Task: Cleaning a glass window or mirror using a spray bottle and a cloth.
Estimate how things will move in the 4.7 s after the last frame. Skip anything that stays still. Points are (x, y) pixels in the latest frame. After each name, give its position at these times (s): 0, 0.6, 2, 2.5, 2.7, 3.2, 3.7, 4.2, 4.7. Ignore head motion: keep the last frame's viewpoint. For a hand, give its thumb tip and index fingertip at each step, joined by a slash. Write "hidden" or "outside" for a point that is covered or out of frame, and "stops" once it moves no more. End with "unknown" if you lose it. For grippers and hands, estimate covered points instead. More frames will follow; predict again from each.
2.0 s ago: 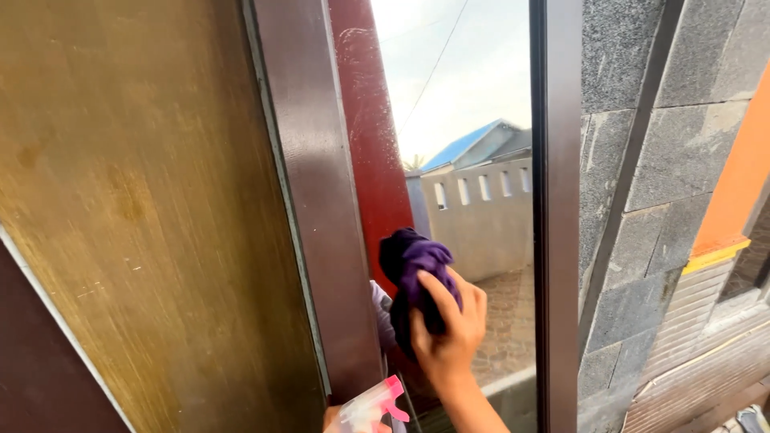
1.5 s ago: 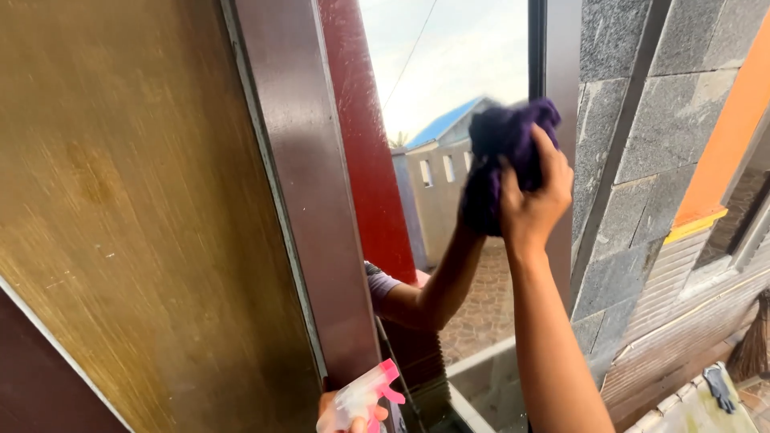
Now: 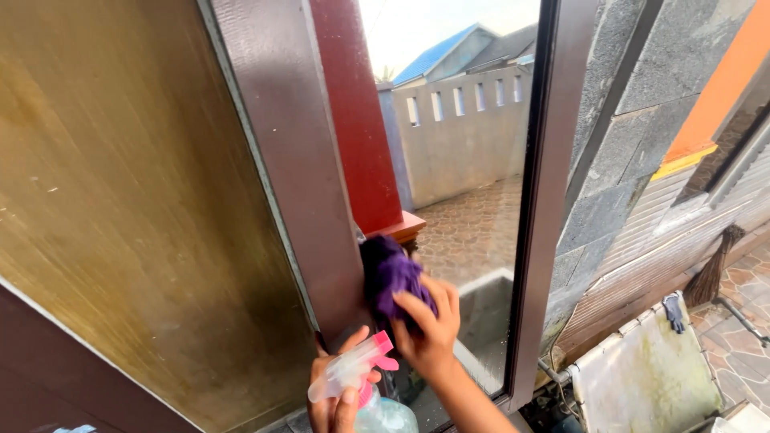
purple cloth: (399, 289) (511, 271) (410, 323) (448, 365) (407, 368) (484, 324) (452, 339) (412, 324) (423, 379)
spray bottle with pink nozzle: (366, 392) (372, 388) (346, 400) (356, 405) (363, 400) (369, 413) (359, 424) (359, 429) (361, 417)
brown-framed hinged glass window: (427, 168) (429, 169) (396, 196) (410, 204) (415, 203) (418, 213) (416, 217) (437, 219) (422, 216)
left hand: (350, 387)/(357, 355) (358, 382)/(361, 351) (328, 388)/(343, 361) (345, 390)/(359, 372) (352, 389)/(364, 369) (364, 405)/(371, 386) (350, 416)/(354, 394) (352, 420)/(363, 392) (351, 409)/(359, 389)
right hand: (400, 309)/(407, 290) (492, 280)/(520, 269) (410, 333)/(416, 325) (435, 374)/(456, 367) (395, 390)/(409, 376) (471, 329)/(495, 320) (437, 349)/(456, 338) (403, 345)/(412, 330) (409, 388)/(427, 379)

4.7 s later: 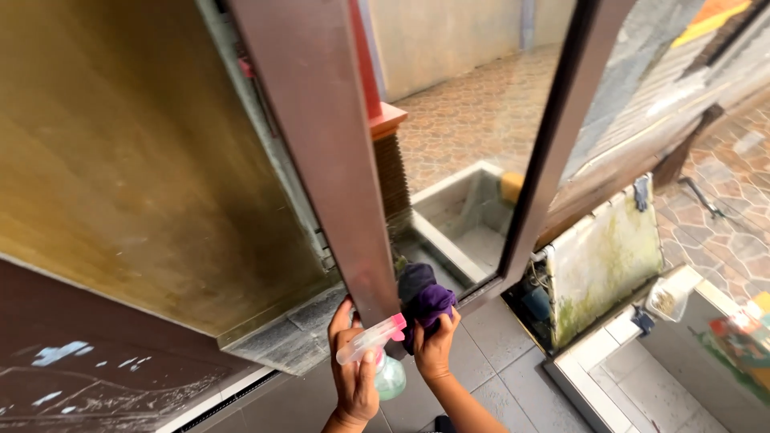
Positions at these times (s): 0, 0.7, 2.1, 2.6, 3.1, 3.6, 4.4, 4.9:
purple cloth: (432, 307) (433, 307) (489, 268) (512, 235) (509, 240) (509, 258) (447, 341) (424, 335)
spray bottle with pink nozzle: (379, 357) (385, 354) (390, 360) (391, 359) (394, 357) (393, 356) (406, 352) (390, 367)
brown-framed hinged glass window: (439, 132) (429, 132) (419, 138) (433, 133) (443, 129) (431, 142) (454, 147) (447, 138)
left hand: (368, 352)/(373, 329) (370, 349)/(375, 326) (378, 353)/(382, 336) (382, 353)/(383, 336) (387, 352)/(390, 334) (386, 351)/(388, 331) (394, 349)/(393, 331) (382, 360)/(375, 333)
right hand: (417, 315)/(437, 308) (418, 316)/(447, 304) (478, 264)/(505, 262) (495, 238)/(522, 229) (490, 247)/(517, 239) (492, 265)/(516, 255) (436, 361)/(433, 350) (424, 355)/(425, 333)

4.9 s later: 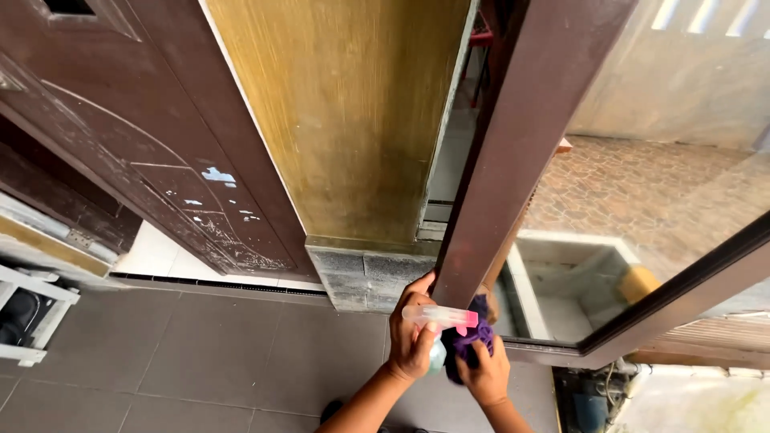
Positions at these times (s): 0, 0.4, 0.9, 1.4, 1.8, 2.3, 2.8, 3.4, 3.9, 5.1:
purple cloth: (469, 339) (507, 287) (512, 283) (470, 255) (425, 316) (436, 352) (452, 355) (450, 230) hidden hidden
spray bottle with pink nozzle: (436, 333) (417, 329) (391, 313) (375, 294) (369, 294) (368, 321) (406, 229) hidden hidden outside
brown-framed hinged glass window: (614, 168) (643, 176) (652, 171) (652, 174) (651, 191) (649, 181) (676, 131) outside hidden hidden
left hand: (434, 322)/(437, 301) (414, 315)/(423, 301) (390, 297)/(409, 290) (371, 277)/(390, 278) (370, 290)/(375, 267) (394, 309)/(395, 292) (448, 198)/(431, 177) unknown
right hand: (458, 356)/(471, 337) (489, 303)/(510, 288) (492, 296)/(526, 286) (470, 254)/(485, 248) (410, 318)/(419, 314) (425, 360)/(447, 344) (443, 356)/(470, 347) (439, 231)/(488, 211) unknown

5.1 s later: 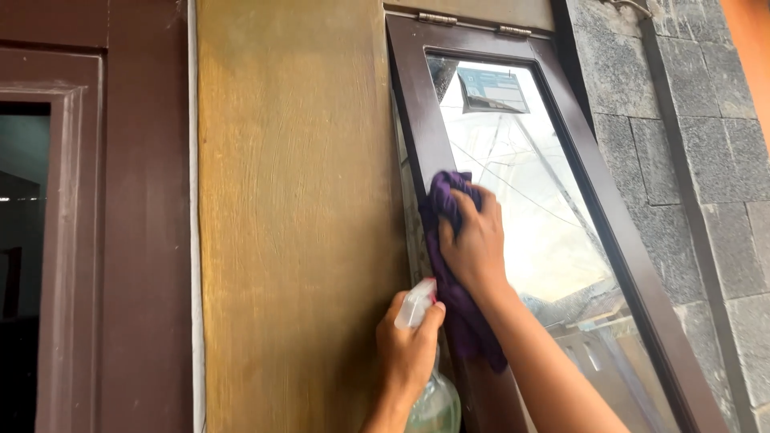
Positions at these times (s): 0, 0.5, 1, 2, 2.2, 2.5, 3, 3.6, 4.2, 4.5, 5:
purple cloth: (457, 247) (421, 128) (427, 210) (452, 189) (440, 254) (432, 215) (467, 357) (474, 337) outside outside outside
spray bottle with pink nozzle: (426, 358) (427, 323) (423, 329) (432, 347) (427, 379) (430, 405) outside outside outside outside outside
left hand: (436, 304)/(429, 292) (445, 319)/(446, 295) (439, 320)/(440, 299) (448, 336)/(448, 315) (440, 349)/(442, 326) (443, 379)/(437, 352) (444, 424)/(436, 393) outside/(433, 415) outside outside outside
right hand: (447, 219)/(454, 190) (407, 102)/(420, 78) (417, 186)/(411, 180) (439, 163)/(438, 137) (427, 243)/(418, 219) (407, 192)/(399, 184) (452, 361)/(450, 339) (434, 313)/(429, 296) outside/(467, 424) outside outside

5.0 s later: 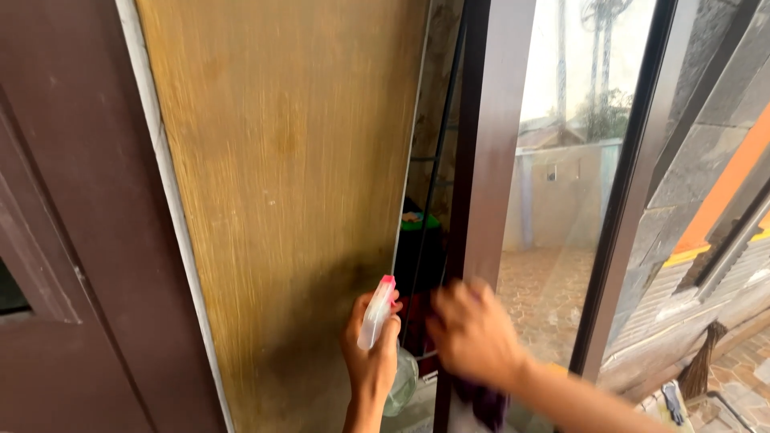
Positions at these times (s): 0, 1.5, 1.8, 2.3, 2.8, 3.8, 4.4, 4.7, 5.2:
purple cloth: (472, 367) outside outside outside outside outside (475, 369) (462, 426) (469, 334)
spray bottle with pink nozzle: (387, 343) (384, 410) outside outside outside outside outside outside outside
left hand: (390, 316)/(388, 289) (392, 403)/(390, 381) (404, 431)/(400, 407) outside outside outside/(425, 429) outside/(424, 424) outside/(417, 418) outside/(420, 413)
right hand: (436, 335)/(437, 324) outside outside outside outside outside (467, 372)/(481, 354) (450, 424)/(468, 420) (465, 335)/(474, 314)

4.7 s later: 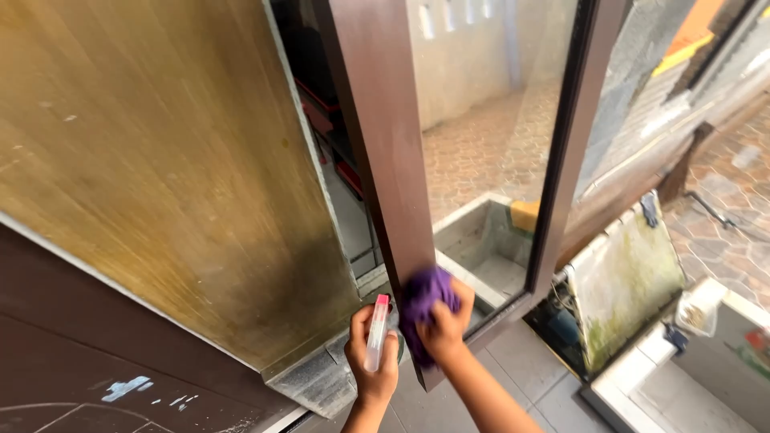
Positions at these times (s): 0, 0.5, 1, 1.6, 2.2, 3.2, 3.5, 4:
purple cloth: (426, 306) (411, 224) (422, 277) (388, 48) (359, 86) (399, 238) (412, 284) (413, 286)
spray bottle with pink nozzle: (380, 337) (380, 334) (380, 329) (353, 306) (322, 220) (338, 288) (360, 315) (368, 328)
left hand: (389, 332)/(380, 307) (392, 330)/(380, 304) (393, 326)/(382, 302) (366, 299)/(354, 273) (344, 216)/(320, 196) (350, 279)/(342, 250) (367, 301)/(366, 280) (385, 327)/(378, 299)
right hand: (415, 305)/(430, 300) (408, 224)/(412, 201) (406, 279)/(423, 261) (381, 20)/outside (353, 71)/(359, 10) (396, 241)/(404, 220) (403, 286)/(416, 275) (401, 284)/(412, 275)

